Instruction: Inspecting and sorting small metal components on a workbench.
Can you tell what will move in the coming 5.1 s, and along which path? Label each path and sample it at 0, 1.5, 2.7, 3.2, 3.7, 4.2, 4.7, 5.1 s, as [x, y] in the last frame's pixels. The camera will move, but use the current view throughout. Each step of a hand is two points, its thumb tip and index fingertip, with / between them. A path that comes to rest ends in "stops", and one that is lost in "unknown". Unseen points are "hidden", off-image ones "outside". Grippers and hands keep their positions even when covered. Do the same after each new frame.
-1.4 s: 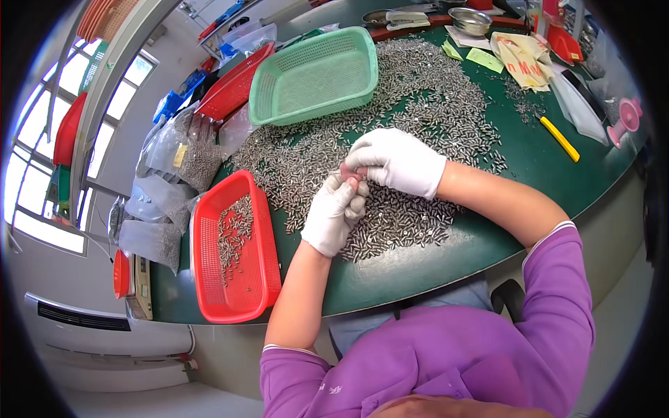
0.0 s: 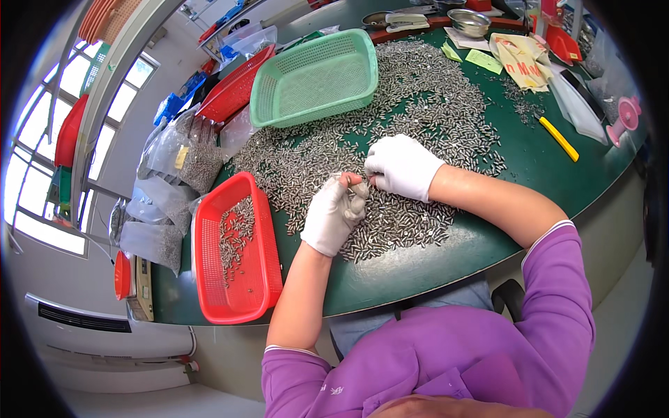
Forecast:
left hand: [341, 174]/[354, 178] [350, 176]/[354, 172] [349, 177]/[354, 180] [353, 178]/[356, 180] [348, 177]/[354, 178] [332, 176]/[338, 173] [341, 176]/[348, 175] [350, 176]/[356, 178]
right hand: [377, 180]/[376, 172] [360, 178]/[358, 168] [361, 172]/[362, 163] [358, 174]/[361, 168] [375, 140]/[376, 138] [379, 158]/[375, 153] [370, 166]/[371, 158] [368, 173]/[360, 162]

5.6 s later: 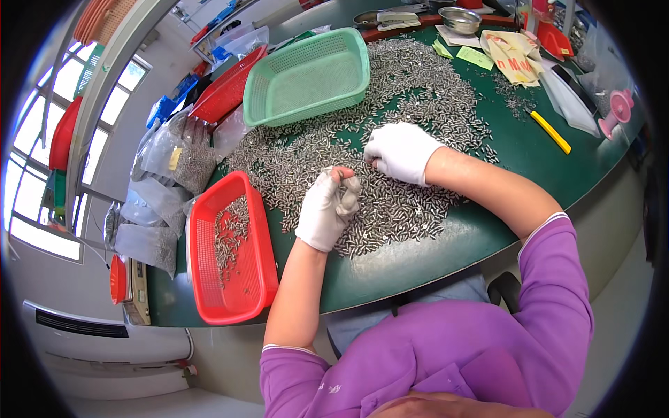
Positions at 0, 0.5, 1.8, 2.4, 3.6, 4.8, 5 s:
left hand: [332, 168]/[346, 172] [334, 166]/[347, 167] [335, 169]/[351, 167] [361, 179]/[369, 181] [354, 199]/[364, 195] [366, 205]/[372, 204] [362, 201]/[371, 204]
right hand: [379, 167]/[377, 161] [378, 163]/[380, 159] [386, 185]/[382, 177] [378, 166]/[379, 160] [377, 185]/[375, 175] [369, 203]/[364, 191] [381, 194]/[371, 182]

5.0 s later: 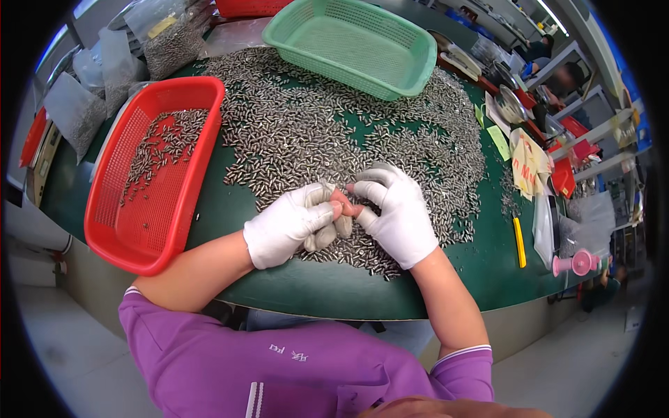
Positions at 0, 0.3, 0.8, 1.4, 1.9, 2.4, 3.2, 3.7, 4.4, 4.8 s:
left hand: [345, 206]/[347, 212] [338, 197]/[347, 209] [330, 189]/[342, 197] [327, 192]/[338, 194] [330, 192]/[338, 196] [332, 196]/[340, 198] [348, 215]/[352, 206] [336, 194]/[348, 207] [343, 210]/[350, 215] [338, 200]/[346, 213]
right hand: [357, 205]/[357, 187] [356, 203]/[358, 194] [363, 193]/[366, 187] [365, 195]/[368, 186] [365, 195]/[366, 186] [374, 183]/[380, 179] [352, 209]/[343, 199] [370, 196]/[371, 188] [350, 217]/[355, 194] [364, 198]/[368, 194]

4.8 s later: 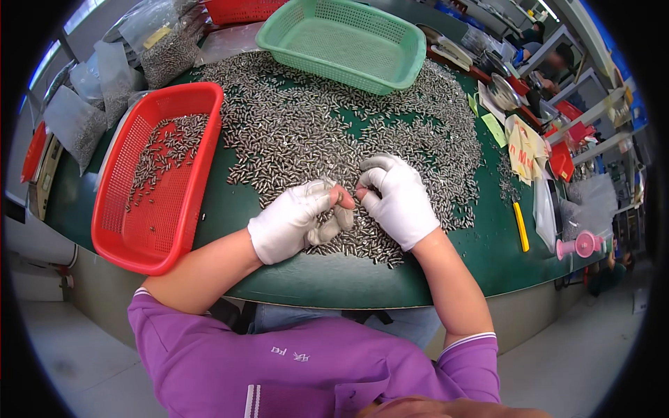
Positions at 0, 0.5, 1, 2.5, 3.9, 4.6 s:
left hand: [338, 191]/[347, 204] [347, 201]/[349, 202] [339, 191]/[348, 200] [331, 182]/[342, 190] [347, 203]/[352, 197] [338, 188]/[346, 200]
right hand: [364, 189]/[367, 186] [352, 199]/[357, 187] [360, 185]/[365, 181] [365, 184]/[367, 180] [349, 194]/[344, 193] [359, 189]/[361, 184]

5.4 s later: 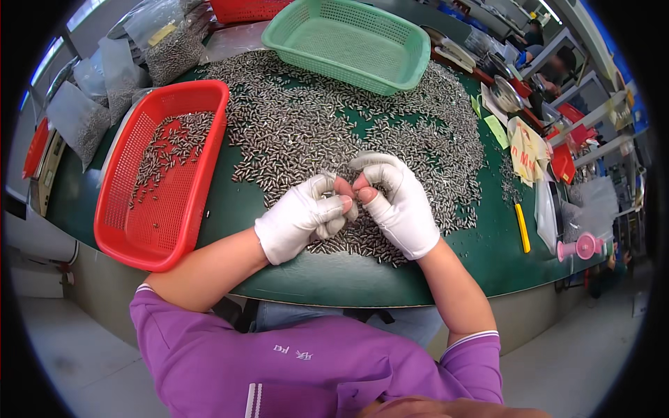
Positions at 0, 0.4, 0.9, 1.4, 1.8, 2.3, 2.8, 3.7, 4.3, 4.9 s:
small silver metal pin: hidden hidden hidden [372, 183] [356, 197] hidden hidden hidden hidden hidden
small silver metal pin: hidden hidden hidden hidden hidden hidden [379, 185] [362, 192] hidden hidden
left hand: [350, 200]/[351, 194] [352, 200]/[352, 200] [345, 189]/[351, 200] [341, 188]/[349, 197] [352, 201]/[353, 196] [343, 186]/[348, 201] [339, 185]/[349, 193] [345, 199]/[353, 192] [345, 192]/[349, 199] [342, 189]/[348, 195]
right hand: [356, 193]/[358, 184] [363, 192]/[360, 178] [379, 181]/[384, 175] [377, 184]/[380, 180] [359, 196]/[362, 184] [381, 184]/[384, 180] [384, 186]/[384, 181] [369, 190]/[367, 182] stops

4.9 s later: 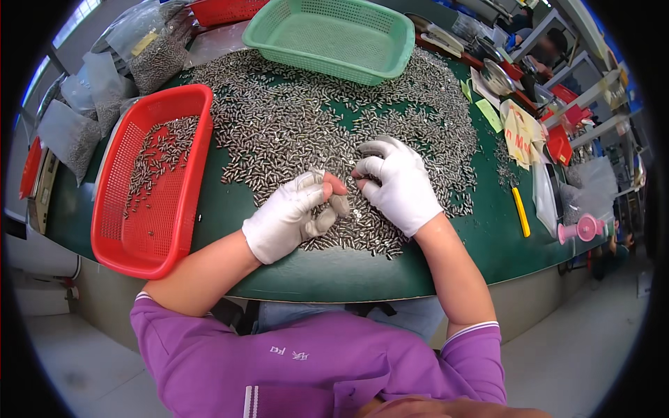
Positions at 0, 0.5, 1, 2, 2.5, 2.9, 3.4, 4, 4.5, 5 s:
left hand: [331, 184]/[338, 189] [331, 184]/[339, 190] [336, 193]/[342, 194] [326, 180]/[341, 190] [333, 185]/[341, 189] [334, 190]/[340, 186] [335, 188]/[339, 188] [321, 173]/[335, 183] [341, 197]/[344, 197] [330, 187]/[339, 192]
right hand: [363, 181]/[361, 174] [357, 183]/[357, 176] [348, 190]/[359, 177] [359, 191]/[360, 181] [355, 191]/[358, 185] [356, 188]/[360, 179] [350, 195]/[358, 185] [357, 188]/[357, 175] [347, 204]/[347, 189] [352, 184]/[352, 173]

